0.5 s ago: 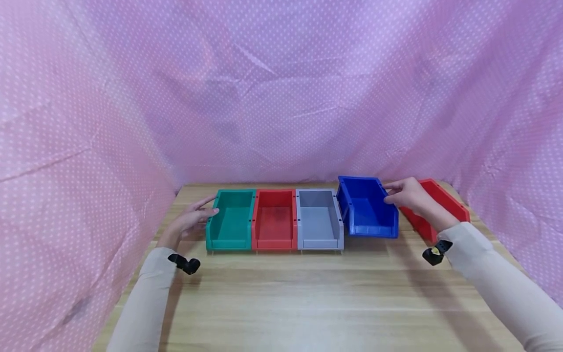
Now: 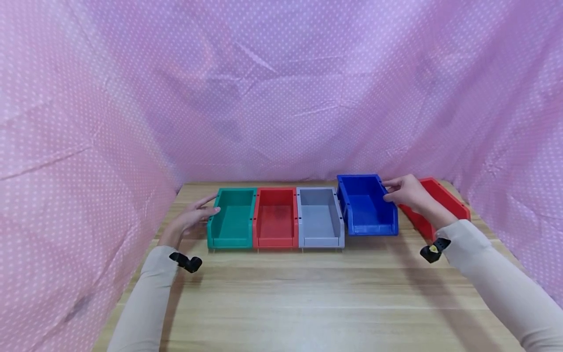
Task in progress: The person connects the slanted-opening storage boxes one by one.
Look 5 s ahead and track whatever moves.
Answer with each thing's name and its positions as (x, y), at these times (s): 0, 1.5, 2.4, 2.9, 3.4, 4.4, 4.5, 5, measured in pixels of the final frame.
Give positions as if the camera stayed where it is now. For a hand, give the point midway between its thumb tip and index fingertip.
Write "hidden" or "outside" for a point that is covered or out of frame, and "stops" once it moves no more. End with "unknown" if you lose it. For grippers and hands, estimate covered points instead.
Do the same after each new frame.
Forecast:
blue storage box: (367, 205) (361, 216) stops
red storage box: (437, 203) (437, 203) (429, 202) (414, 197) (411, 204) stops
right hand: (383, 191) (364, 194) (441, 189) (435, 188) (430, 194) (427, 195) (427, 195) (409, 188)

